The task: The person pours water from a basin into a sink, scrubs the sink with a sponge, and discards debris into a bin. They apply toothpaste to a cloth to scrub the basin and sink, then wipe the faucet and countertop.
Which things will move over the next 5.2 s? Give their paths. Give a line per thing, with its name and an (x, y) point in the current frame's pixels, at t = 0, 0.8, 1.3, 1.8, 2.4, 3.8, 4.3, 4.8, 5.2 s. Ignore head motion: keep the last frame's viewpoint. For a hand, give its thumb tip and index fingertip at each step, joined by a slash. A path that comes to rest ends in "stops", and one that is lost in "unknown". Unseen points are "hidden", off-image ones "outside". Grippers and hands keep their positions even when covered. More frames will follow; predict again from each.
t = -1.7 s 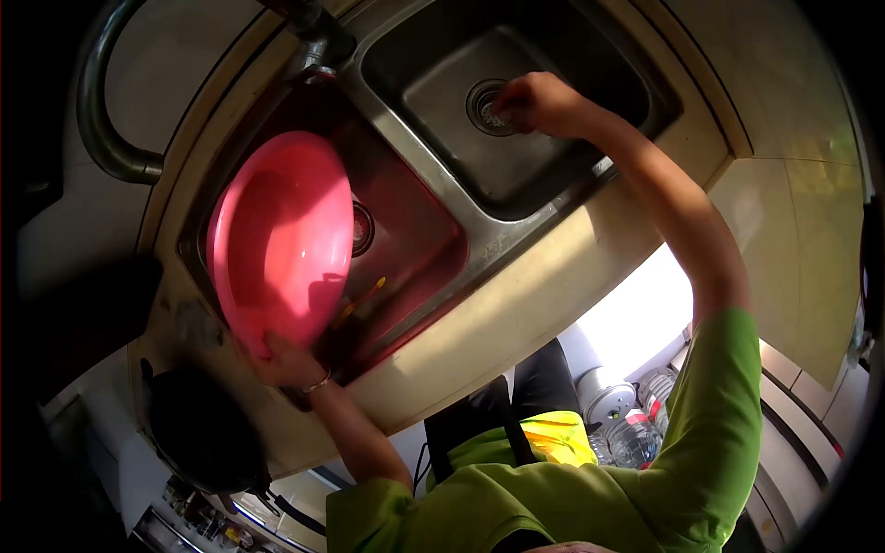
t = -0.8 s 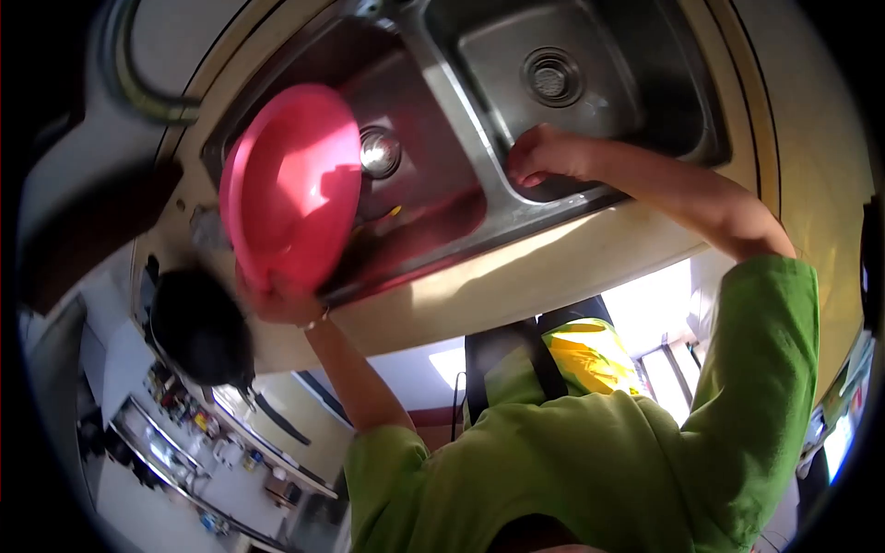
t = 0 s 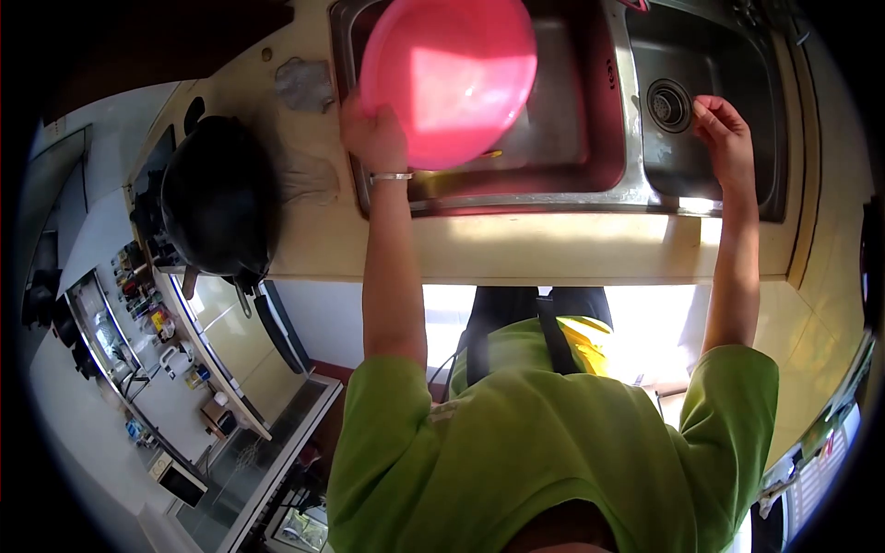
pink plastic basin: (448, 77) (500, 89) (490, 88) (490, 88) (490, 88) (496, 88) (500, 89) (483, 68) (477, 68)
grey cleaning cloth: (304, 84) (304, 84) (304, 84) (304, 82) (479, 68) (446, 107) (446, 72) (539, 75) (453, 138)
left hand: (378, 108)/(371, 85) (427, 104)/(409, 92) (475, 45)/(462, 41) (333, 102)/(316, 99) (486, 102)/(475, 92) (414, 69)/(411, 61) (416, 69)/(415, 62) (421, 51)/(413, 38) (406, 55)/(396, 43)
right hand: (700, 107)/(696, 101) (698, 88)/(694, 88) (641, 5)/(639, 4) (650, 9)/(650, 2) (492, 73)/(493, 59) (456, 107)/(451, 103) (453, 78)/(452, 71) (541, 88)/(542, 84) (460, 142)/(459, 138)

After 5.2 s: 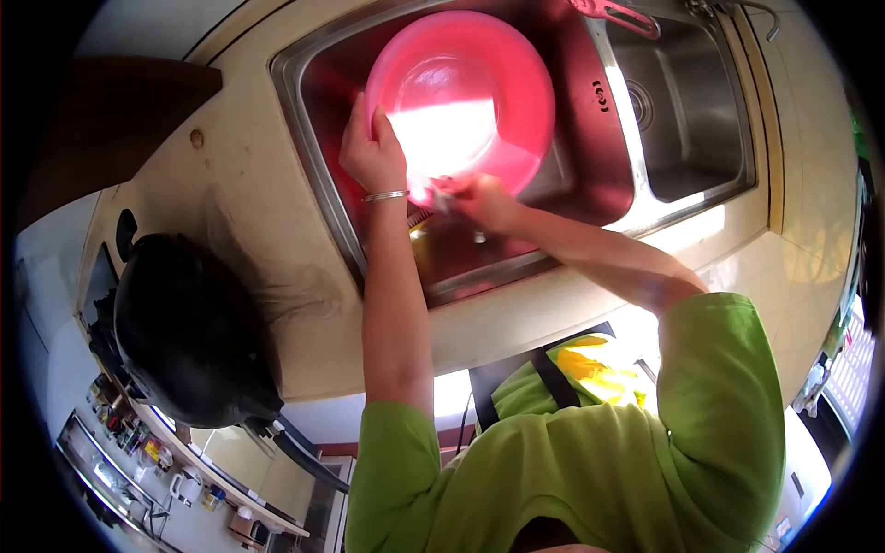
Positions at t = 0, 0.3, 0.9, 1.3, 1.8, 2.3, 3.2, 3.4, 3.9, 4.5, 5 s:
pink plastic basin: (459, 111) (463, 117) (477, 125) (470, 135) (468, 130) (469, 128) (477, 127) (476, 126) (461, 135) stops
grey cleaning cloth: (442, 196) (529, 121) (386, 99) (468, 196) (411, 110) (504, 98) (534, 184) (557, 145) (647, 98) (687, 104) (808, 159)
left hand: (377, 108)/(361, 94) (385, 106)/(368, 88) (375, 106)/(379, 105) (381, 114)/(368, 105) (377, 118)/(369, 109) (379, 113)/(369, 104) (374, 123)/(371, 117) (380, 116)/(375, 109) (404, 6)/(419, 7) (705, 116)/(700, 106) (806, 120)/(796, 125)
right hand: (451, 198)/(446, 194) (532, 123)/(524, 113) (403, 111)/(385, 87) (472, 197)/(474, 203) (416, 106)/(416, 106) (496, 110)/(498, 108) (540, 188)/(527, 176) (573, 120)/(554, 117) (670, 82)/(657, 62) (724, 113)/(714, 99) (852, 239)/(847, 232)

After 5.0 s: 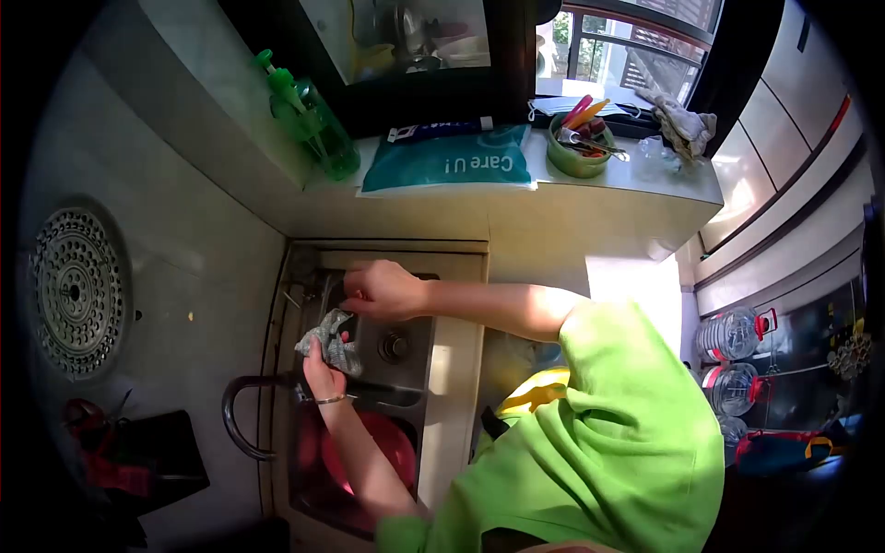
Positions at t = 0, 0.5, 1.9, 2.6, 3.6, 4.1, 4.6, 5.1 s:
grey cleaning cloth: (329, 341) (333, 304) (348, 371) (314, 455) (376, 451) (365, 449) (377, 445) (384, 450)
blue toothpaste tube: (436, 130) (436, 130) (433, 80) (299, 395) (354, 400) (356, 411) (367, 402) (361, 428)
white toothpaste cap: (485, 123) (485, 123) hidden (299, 432) (353, 438) hidden hidden hidden
left hand: (311, 337)/(324, 327) (312, 292)/(324, 285) (332, 384)/(306, 360) (302, 454)/(279, 454) (332, 448)/(347, 448) (333, 450)/(340, 445) (340, 451)/(355, 450) (339, 456)/(338, 443)
right hand: (350, 309)/(358, 298) (579, 111)/(576, 102) (445, 100)/(441, 89) (283, 431)/(281, 432) (337, 442)/(331, 434) (336, 441)/(332, 434) (346, 426)/(344, 419) (342, 449)/(342, 452)

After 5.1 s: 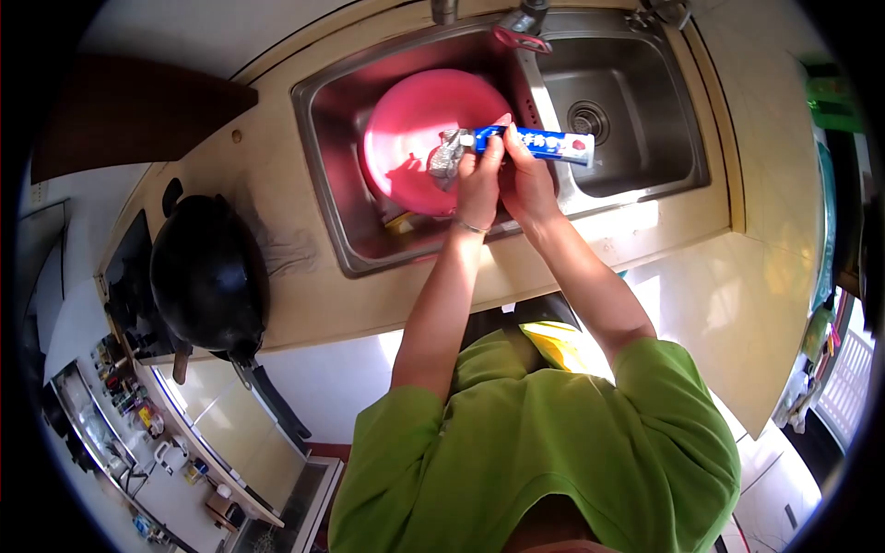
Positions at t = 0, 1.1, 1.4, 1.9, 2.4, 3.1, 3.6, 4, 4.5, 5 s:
grey cleaning cloth: (447, 158) (447, 158) (447, 158) (447, 158) (447, 158) (447, 158) (447, 158) (447, 158) (446, 152) (451, 140)
blue toothpaste tube: (531, 142) (491, 134) (478, 167) (483, 174) (464, 155) (446, 139) (450, 137) (465, 131) (495, 145) (505, 128)
left hand: (491, 135)/(503, 121) (501, 162)/(514, 163) (492, 177)/(501, 182) (494, 173)/(499, 188) (486, 158)/(487, 162) (466, 138)/(472, 147) (466, 136)/(474, 144) (474, 134)/(488, 135) (446, 140)/(456, 150) (456, 139)/(455, 141)
right hand: (508, 134)/(498, 135) (514, 181)/(502, 186) (512, 165)/(513, 170) (463, 156)/(468, 171) (442, 140)/(446, 155) (426, 130)/(437, 142) (431, 128)/(442, 138) (446, 120)/(456, 129) (460, 139)/(470, 140) (473, 142)/(477, 142)

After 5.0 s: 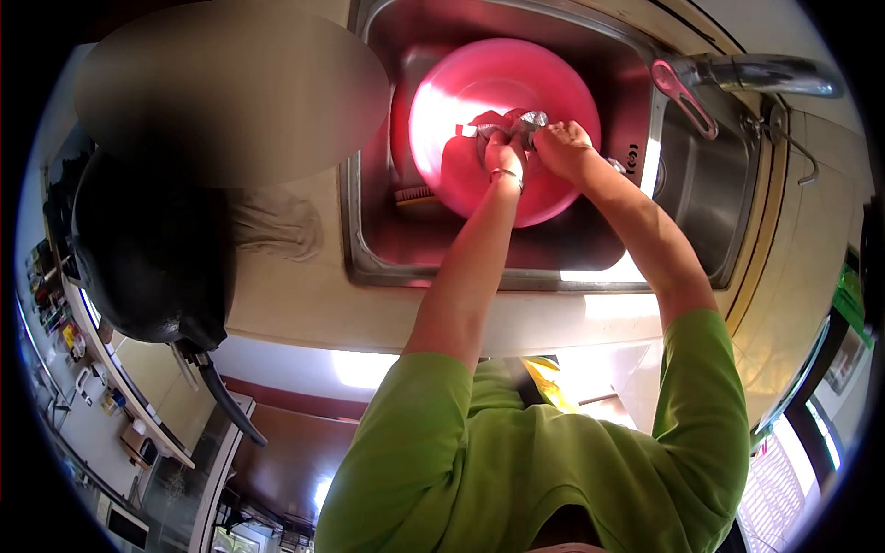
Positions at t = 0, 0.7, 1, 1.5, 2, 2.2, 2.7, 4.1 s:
blue toothpaste tube: (588, 153) (515, 163) (436, 169) (442, 183) (619, 286) (678, 329) (732, 322) hidden
white toothpaste cap: (469, 131) (473, 116) (475, 108) (479, 91) (718, 238) (745, 308) (773, 340) hidden
left hand: (518, 131)/(515, 133) (534, 178)/(532, 155) (458, 180)/(457, 158) (460, 183)/(466, 178) (641, 294)/(632, 290) (698, 344)/(683, 332) (722, 347)/(724, 323) (513, 132)/(503, 127)
right hand: (546, 151)/(548, 151) (542, 117)/(518, 120) (471, 135)/(461, 135) (484, 103)/(475, 90) (741, 285)/(738, 222) (755, 350)/(766, 312) (786, 373)/(780, 348) (793, 389)/(797, 386)

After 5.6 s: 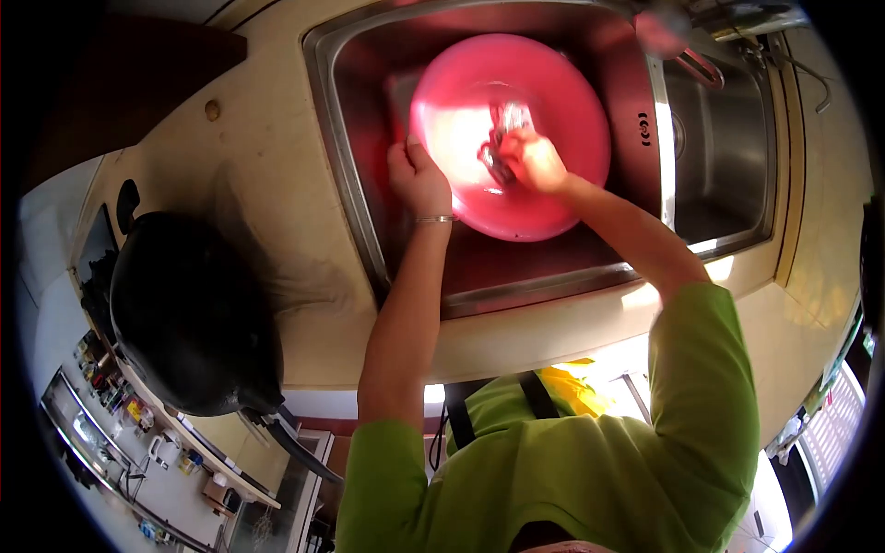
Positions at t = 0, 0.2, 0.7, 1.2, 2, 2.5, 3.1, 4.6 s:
grey cleaning cloth: (503, 141) (456, 142) (444, 149) (457, 161) (541, 157) (504, 197) (454, 205) (478, 110)
right hand: (498, 162)/(490, 148) (463, 143)/(457, 139) (460, 162)/(450, 156) (463, 186)/(459, 176) (534, 159)/(533, 156) (518, 204)/(509, 196) (462, 212)/(455, 199) (482, 121)/(475, 113)

